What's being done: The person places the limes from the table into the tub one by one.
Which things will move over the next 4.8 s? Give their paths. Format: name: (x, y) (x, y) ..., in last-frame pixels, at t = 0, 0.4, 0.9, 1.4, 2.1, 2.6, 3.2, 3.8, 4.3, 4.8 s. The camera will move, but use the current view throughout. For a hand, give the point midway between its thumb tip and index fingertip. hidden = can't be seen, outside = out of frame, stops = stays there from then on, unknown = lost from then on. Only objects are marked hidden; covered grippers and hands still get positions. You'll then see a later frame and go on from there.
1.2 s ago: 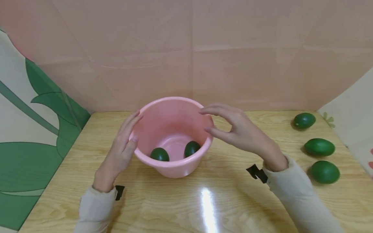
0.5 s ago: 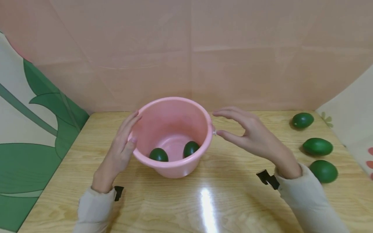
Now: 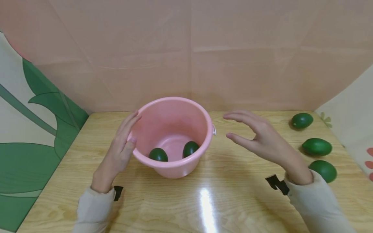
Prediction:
right hand: (234, 128) (240, 130) (247, 132) (255, 137) (271, 144) (281, 146) (293, 151) (314, 150) (320, 154) (324, 155)

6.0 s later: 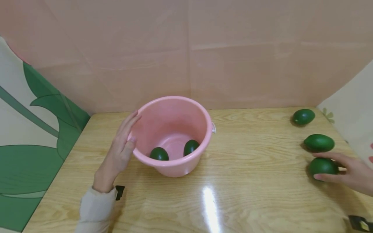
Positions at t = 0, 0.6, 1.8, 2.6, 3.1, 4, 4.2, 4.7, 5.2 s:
green lime: (323, 168) (324, 167) (315, 160) (307, 157) (300, 150) (285, 139) (282, 137) (273, 135) (266, 134)
right hand: (323, 166) (322, 165) (311, 156) (306, 152) (301, 149) (288, 138) (284, 137) (276, 135) (270, 136)

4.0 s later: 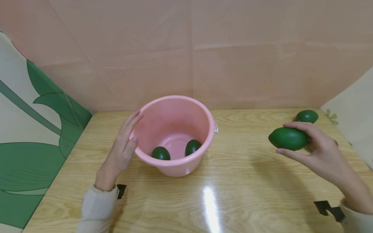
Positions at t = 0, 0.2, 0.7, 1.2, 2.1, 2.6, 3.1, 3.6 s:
green lime: (288, 139) (286, 137) (277, 135) (270, 134) (253, 129) (247, 127) (237, 125) (227, 123)
right hand: (291, 139) (287, 138) (278, 136) (272, 136) (256, 132) (249, 131) (240, 128) (230, 125)

